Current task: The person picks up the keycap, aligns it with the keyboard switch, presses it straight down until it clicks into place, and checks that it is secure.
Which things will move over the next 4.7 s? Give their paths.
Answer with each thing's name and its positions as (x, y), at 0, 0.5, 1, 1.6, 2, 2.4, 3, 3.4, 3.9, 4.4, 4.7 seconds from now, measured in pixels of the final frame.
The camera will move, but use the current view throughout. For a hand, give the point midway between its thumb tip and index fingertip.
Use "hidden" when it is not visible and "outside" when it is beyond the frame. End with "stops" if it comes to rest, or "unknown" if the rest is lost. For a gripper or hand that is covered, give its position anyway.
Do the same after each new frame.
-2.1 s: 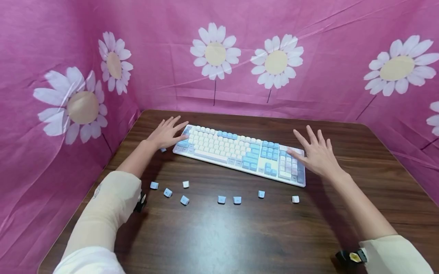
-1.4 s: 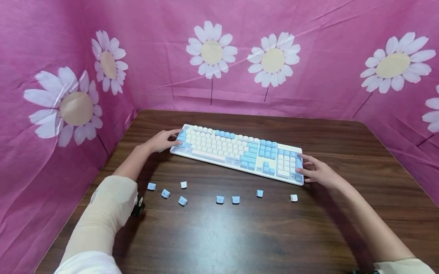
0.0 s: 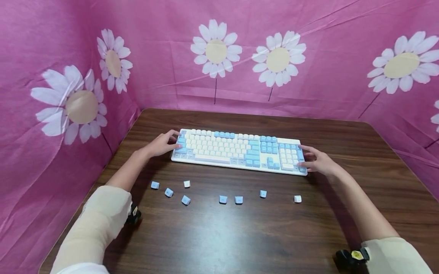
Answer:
left hand: (183, 140) (184, 139) (182, 141) (179, 145) (178, 147) (178, 149) (179, 149) (173, 144) (165, 150) stops

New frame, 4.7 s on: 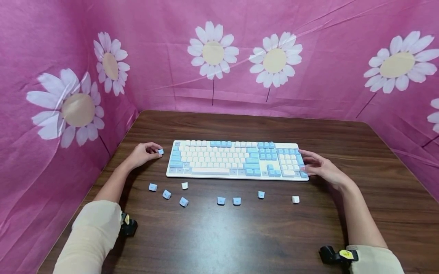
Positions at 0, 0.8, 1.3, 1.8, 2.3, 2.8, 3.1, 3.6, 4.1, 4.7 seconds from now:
small light blue keycap: (161, 151) (163, 149) (164, 146) (168, 142) (173, 140) (176, 141) stops
left hand: (164, 153) (165, 151) (167, 147) (171, 143) (175, 141) (178, 141) stops

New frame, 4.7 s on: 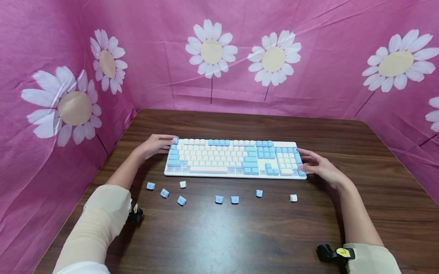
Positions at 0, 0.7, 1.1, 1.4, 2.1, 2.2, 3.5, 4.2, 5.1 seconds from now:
left hand: (178, 140) (178, 141) (178, 141) (178, 141) (179, 140) (179, 140) (165, 144) (154, 174) (176, 178)

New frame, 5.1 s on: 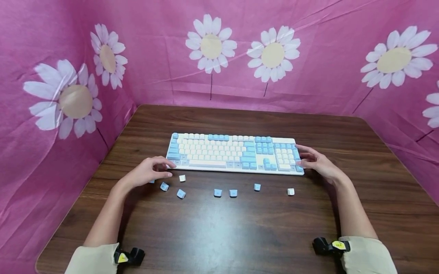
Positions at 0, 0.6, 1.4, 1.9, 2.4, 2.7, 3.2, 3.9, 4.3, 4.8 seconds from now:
white keycap: (182, 178) (182, 178) (182, 178) (183, 177) (183, 176) (183, 174) (182, 167) (183, 158) stops
left hand: (175, 172) (186, 178) (187, 181) (187, 179) (188, 177) (186, 175) (186, 167) (186, 159) stops

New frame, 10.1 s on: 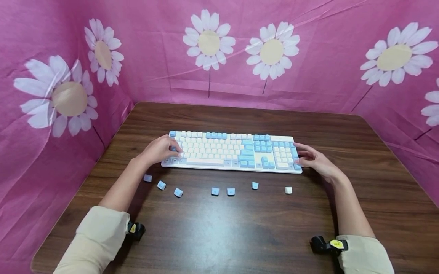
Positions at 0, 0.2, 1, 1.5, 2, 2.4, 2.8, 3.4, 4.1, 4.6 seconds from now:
left hand: (184, 155) (184, 155) (184, 156) (184, 156) (184, 157) (184, 157) (179, 155) (156, 161) (148, 178) (148, 180)

